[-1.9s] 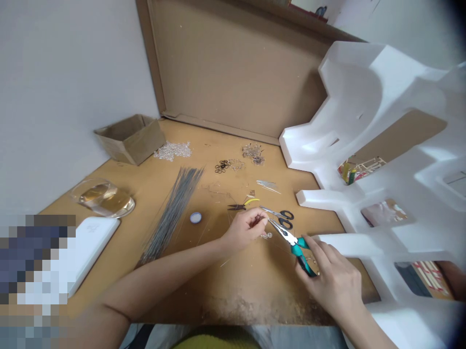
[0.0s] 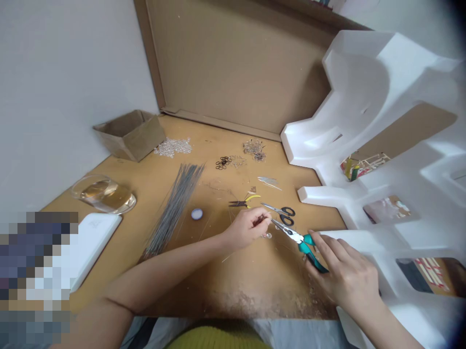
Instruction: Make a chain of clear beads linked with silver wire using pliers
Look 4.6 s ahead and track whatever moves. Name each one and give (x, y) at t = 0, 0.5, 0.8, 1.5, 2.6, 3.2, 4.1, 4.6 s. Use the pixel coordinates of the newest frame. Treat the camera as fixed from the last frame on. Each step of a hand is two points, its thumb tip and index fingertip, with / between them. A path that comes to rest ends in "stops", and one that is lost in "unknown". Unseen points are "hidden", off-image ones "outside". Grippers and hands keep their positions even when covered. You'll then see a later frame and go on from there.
green-handled pliers: (304, 244) (303, 246) (300, 244) (271, 241) (276, 241) stops
clear bead and wire chain: (269, 233) (269, 234) (258, 220) (262, 224) (261, 228) (264, 233) stops
left hand: (270, 221)/(267, 225) (270, 224)/(268, 227) (262, 207)/(261, 210) (267, 207)/(268, 213) (268, 211)/(266, 214) (268, 218)/(262, 219) (269, 214)/(266, 214) (266, 214)/(269, 217)
right hand: (313, 252)/(311, 234) (312, 255)/(309, 239) (308, 254)/(304, 233) (275, 240)/(275, 225) (274, 214)/(269, 212) (270, 215)/(268, 216) (267, 219)/(263, 220) (264, 224)/(263, 224)

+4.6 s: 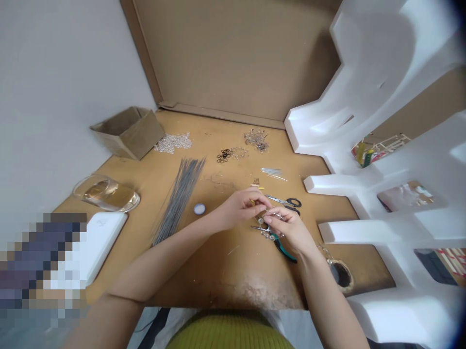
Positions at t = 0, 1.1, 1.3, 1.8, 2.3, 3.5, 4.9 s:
left hand: (268, 208)/(271, 211) (265, 213)/(263, 217) (266, 209)/(261, 215) (266, 208)/(262, 213) (270, 215)/(272, 219) stops
right hand: (266, 218)/(265, 218) (265, 219)/(263, 217) (267, 218)/(267, 217) (274, 215)/(271, 214) (266, 222)/(263, 219) (277, 215)/(276, 214) (279, 215)/(275, 211)

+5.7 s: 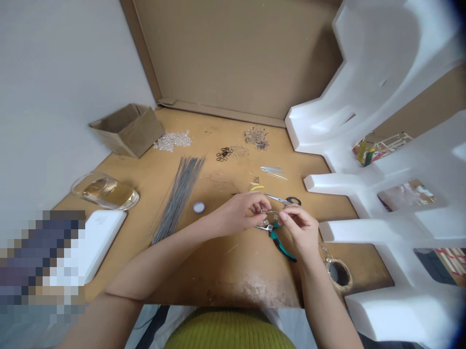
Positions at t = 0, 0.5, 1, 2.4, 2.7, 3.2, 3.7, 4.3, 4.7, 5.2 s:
green-handled pliers: (275, 232) (275, 232) (275, 232) (275, 232) (274, 232) (278, 231) (297, 233) (293, 225) stops
clear bead and wire chain: (267, 222) (261, 231) (263, 229) (256, 227) (253, 224) (257, 223) (256, 225) (252, 234) (249, 236) (248, 237)
left hand: (266, 216)/(271, 213) (266, 214)/(268, 216) (271, 222)/(274, 221) (264, 213)/(264, 215) (262, 208)/(260, 209) (258, 204)/(259, 202) (255, 206)/(257, 202) (258, 214)/(261, 211) (258, 217)/(262, 214) (257, 219)/(261, 217)
right hand: (281, 215)/(280, 216) (270, 221)/(270, 215) (268, 222)/(265, 217) (272, 226)/(269, 216) (278, 246)/(278, 222) (282, 239)/(281, 222) (306, 244)/(298, 225) (306, 233)/(295, 214) stops

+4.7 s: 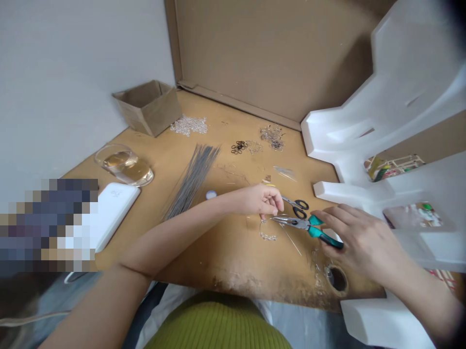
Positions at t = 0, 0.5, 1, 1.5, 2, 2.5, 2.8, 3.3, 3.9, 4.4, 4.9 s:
green-handled pliers: (313, 227) (313, 229) (313, 231) (312, 231) (311, 232) (325, 219) (323, 227) (284, 237) (280, 234) stops
clear bead and wire chain: (269, 231) (268, 232) (266, 234) (266, 233) (266, 231) (279, 213) (278, 202) (281, 204) (284, 203) (285, 205) (298, 199)
left hand: (280, 214)/(283, 212) (279, 216)/(283, 214) (278, 218)/(284, 217) (279, 218)/(283, 217) (279, 218)/(284, 216) (287, 207)/(284, 210) (281, 196)/(276, 202) (285, 191)/(281, 196) (286, 193)/(281, 198) (287, 192)/(286, 197) (303, 177)/(297, 181)
right hand: (326, 233)/(315, 216) (325, 235)/(313, 218) (324, 241)/(311, 220) (324, 241)/(309, 221) (322, 240)/(310, 224) (333, 231)/(320, 218) (333, 240)/(320, 230) (288, 247)/(286, 230) (302, 221)/(303, 208) (303, 184)/(299, 188) (319, 178)/(306, 182)

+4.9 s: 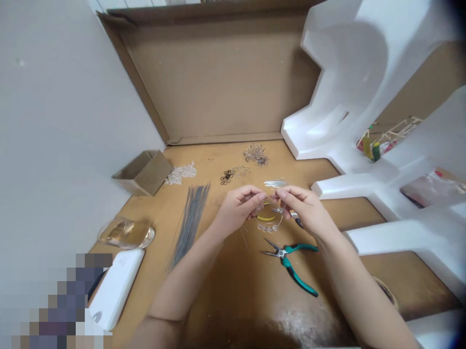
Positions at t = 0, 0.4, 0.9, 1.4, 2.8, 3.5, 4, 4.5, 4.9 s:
clear bead and wire chain: (269, 219) (267, 212) (266, 206) (264, 213) (257, 222) (253, 236) stops
left hand: (265, 196)/(266, 200) (259, 190)/(259, 195) (255, 186)/(257, 189) (265, 200)/(263, 196) (250, 200)/(255, 207) (213, 199)/(217, 201) (267, 188)/(267, 190) (288, 192)/(286, 186) (290, 193)/(288, 187)
right hand: (279, 192)/(273, 199) (277, 192)/(267, 196) (278, 197)/(269, 194) (271, 201)/(264, 206) (262, 226)/(260, 225) (256, 227)/(253, 229) (298, 209)/(294, 204) (304, 216)/(297, 212) (303, 219)/(295, 215)

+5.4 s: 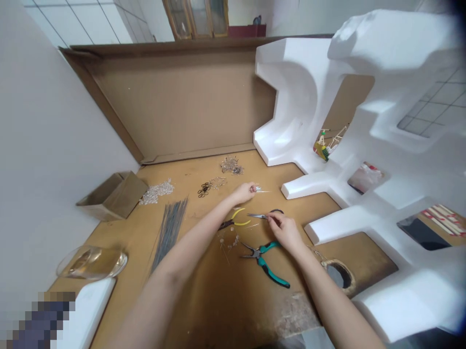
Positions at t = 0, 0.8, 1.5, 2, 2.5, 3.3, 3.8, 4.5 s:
green-handled pliers: (261, 256) (261, 256) (261, 256) (261, 256) (258, 254) (249, 256) stops
short silver wire pin: hidden (256, 216) (254, 217) (240, 206) (232, 206) (239, 211) (241, 216) (243, 215)
left hand: (255, 194)/(257, 192) (258, 210)/(256, 213) (254, 210)/(252, 214) (238, 200)/(238, 200) (233, 200)/(232, 199) (237, 209)/(239, 209) (236, 217)/(238, 222) (237, 216)/(237, 222)
right hand: (270, 218)/(265, 217) (258, 224)/(258, 227) (259, 221)/(260, 226) (260, 205)/(261, 205) (270, 279)/(261, 243) (259, 234)/(256, 230) (247, 217)/(244, 218) (250, 213)/(253, 217)

